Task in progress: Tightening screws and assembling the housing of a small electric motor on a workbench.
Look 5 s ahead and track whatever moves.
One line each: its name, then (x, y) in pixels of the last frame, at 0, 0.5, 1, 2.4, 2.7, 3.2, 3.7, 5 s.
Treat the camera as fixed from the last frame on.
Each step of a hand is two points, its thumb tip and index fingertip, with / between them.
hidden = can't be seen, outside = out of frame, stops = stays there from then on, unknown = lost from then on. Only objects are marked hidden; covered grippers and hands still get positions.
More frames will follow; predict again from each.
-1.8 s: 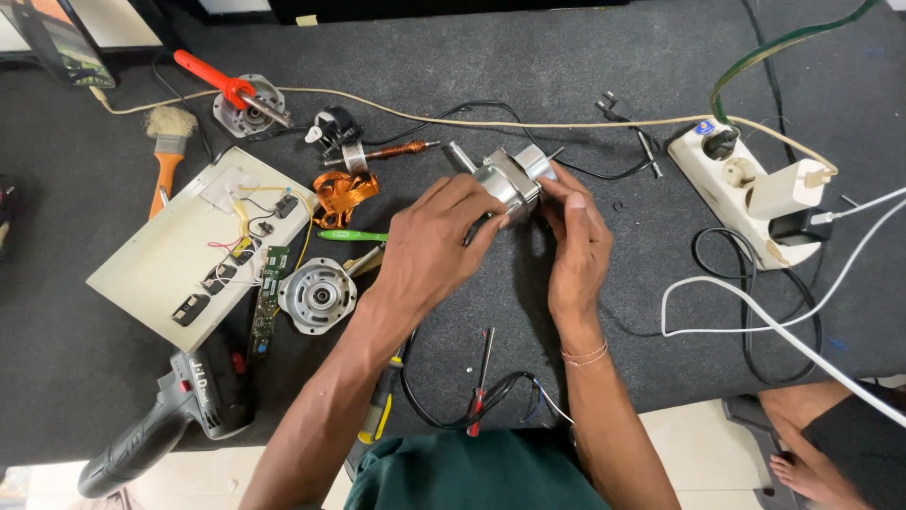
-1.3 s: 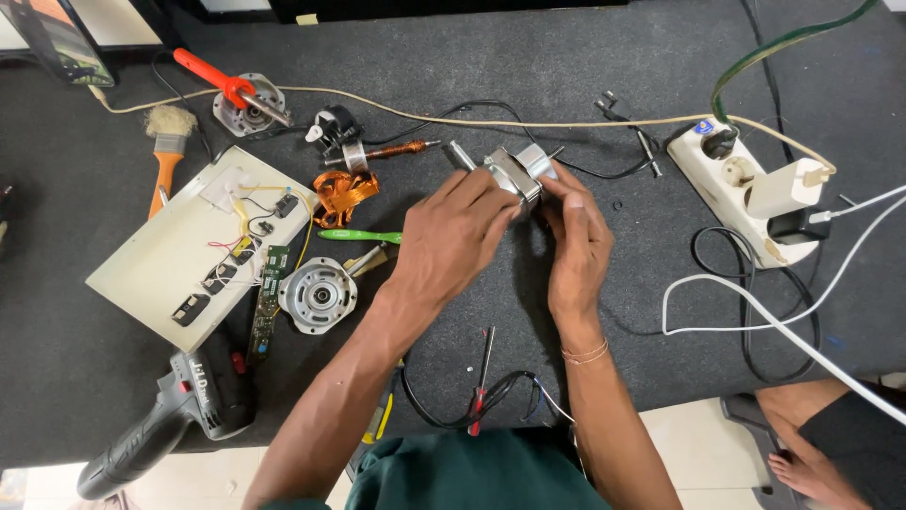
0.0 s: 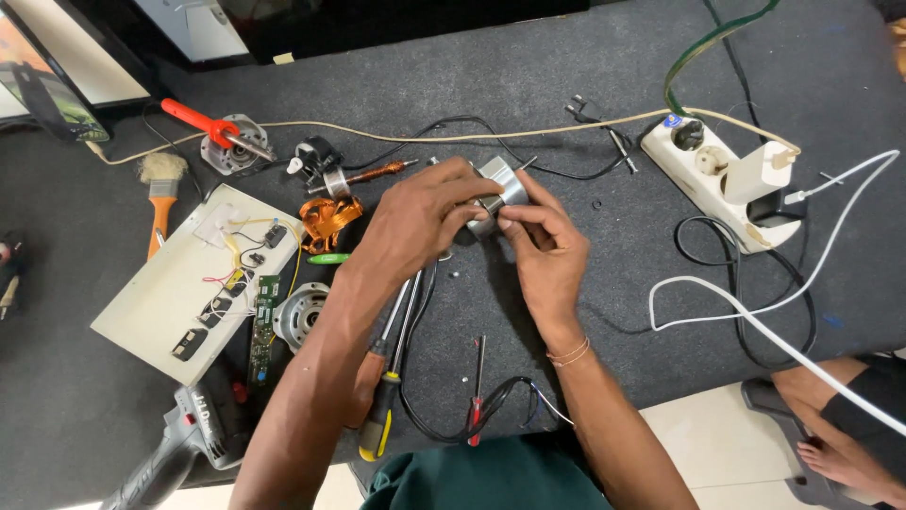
silver electric motor: (490, 191) (484, 194) (473, 192) (477, 183) (480, 183) (476, 186) (477, 186) (470, 188)
left hand: (488, 211)/(500, 190) (479, 210)/(494, 192) (468, 213)/(481, 192) (474, 210)/(471, 206) (472, 201)/(466, 204) (472, 218)/(472, 216) (462, 216)/(459, 209) (472, 220)/(451, 207)
right hand: (496, 218)/(501, 208) (494, 215)/(501, 197) (491, 215)/(488, 201) (504, 209)/(503, 193) (503, 210)/(499, 193) (495, 219)/(494, 206) (496, 220)/(492, 211) (489, 229)/(476, 215)

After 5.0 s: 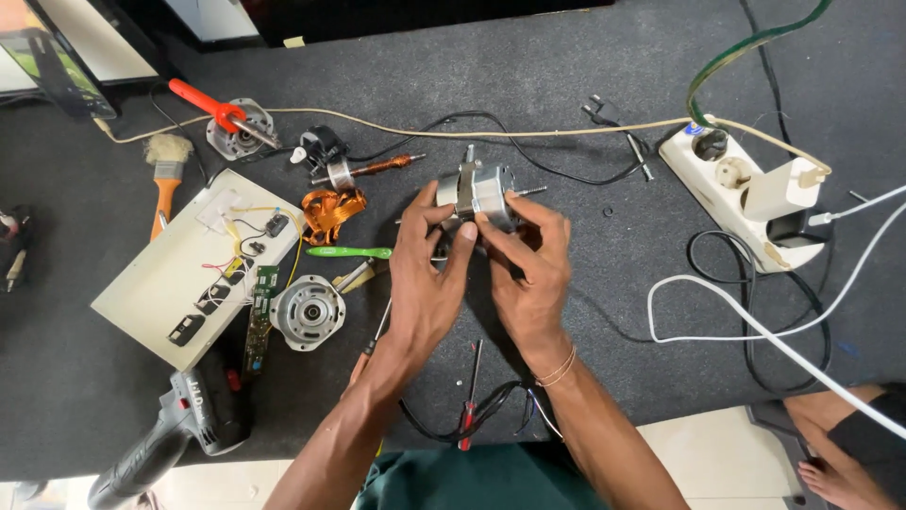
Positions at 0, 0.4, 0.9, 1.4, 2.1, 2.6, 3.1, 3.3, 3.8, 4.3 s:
silver electric motor: (473, 193) (474, 204) (480, 200) (486, 197) (487, 202) (492, 206) (491, 208) (491, 208) (482, 205) (478, 203)
left hand: (473, 227)/(453, 211) (445, 217)/(446, 216) (454, 220)/(453, 208) (473, 212)/(469, 213) (472, 213)/(464, 213) (484, 218)/(477, 212) (486, 223)/(474, 225) (481, 216)/(472, 216) (473, 215)/(465, 217) (448, 200)/(446, 199)
right hand: (490, 236)/(478, 221) (477, 247)/(462, 235) (480, 241)/(472, 228) (484, 242)/(484, 227) (482, 244)/(487, 228) (486, 249)/(493, 166) (479, 248)/(485, 179) (476, 248)/(512, 171) (469, 246)/(490, 176) (484, 243)/(521, 170)

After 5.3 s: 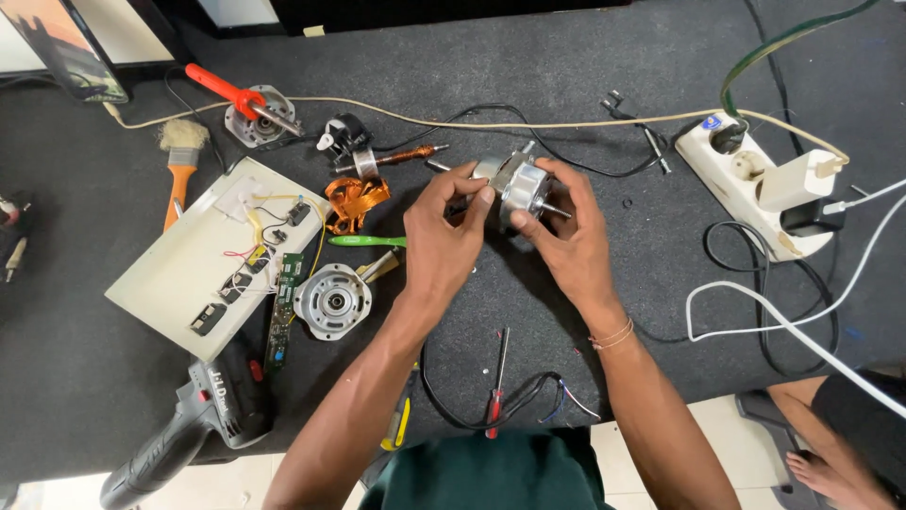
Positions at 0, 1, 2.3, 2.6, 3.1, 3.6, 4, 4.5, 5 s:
silver electric motor: (512, 191) (514, 193) (520, 191) (520, 191) (523, 190) (525, 193) (535, 195) (538, 199) (529, 189)
left hand: (487, 189)/(485, 187) (492, 213)/(492, 192) (493, 197)/(497, 181) (494, 201)/(497, 186) (514, 218)/(501, 194) (517, 216)/(505, 200) (515, 229)/(518, 214) (534, 229)/(528, 225) (530, 208)/(517, 201)
right hand: (510, 215)/(541, 163) (510, 229)/(541, 175) (517, 224)/(549, 166) (516, 223)/(548, 166) (517, 225)/(553, 163) (519, 226)/(551, 164) (534, 224)/(562, 171) (536, 225)/(557, 173) (546, 227)/(580, 177)

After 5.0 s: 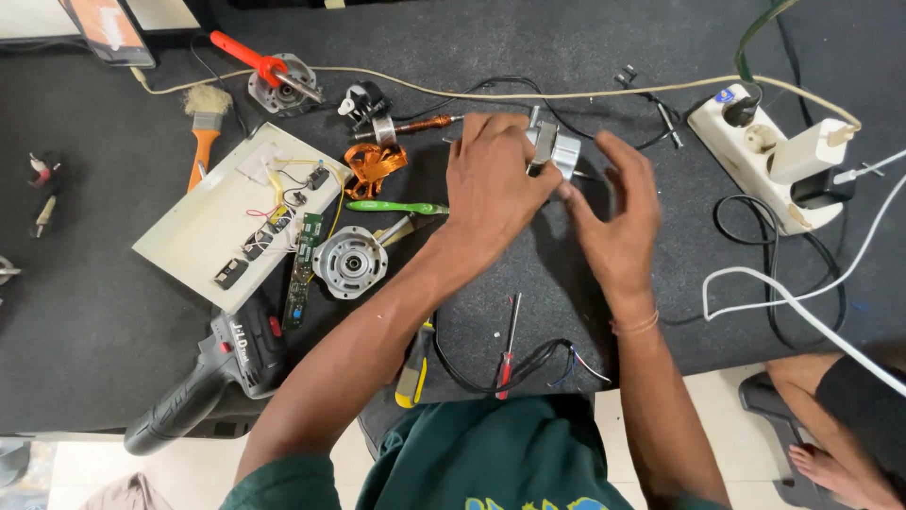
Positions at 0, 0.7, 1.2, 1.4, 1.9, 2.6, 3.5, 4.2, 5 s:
left hand: (547, 170)/(534, 164) (543, 185)/(526, 175) (545, 191)/(531, 180) (548, 189)/(534, 179) (542, 191)/(533, 182) stops
right hand: (562, 188)/(598, 136) (505, 248)/(507, 248) (580, 183)/(580, 174) (570, 185)/(571, 171) (564, 189)/(564, 178) (563, 191)/(563, 181) stops

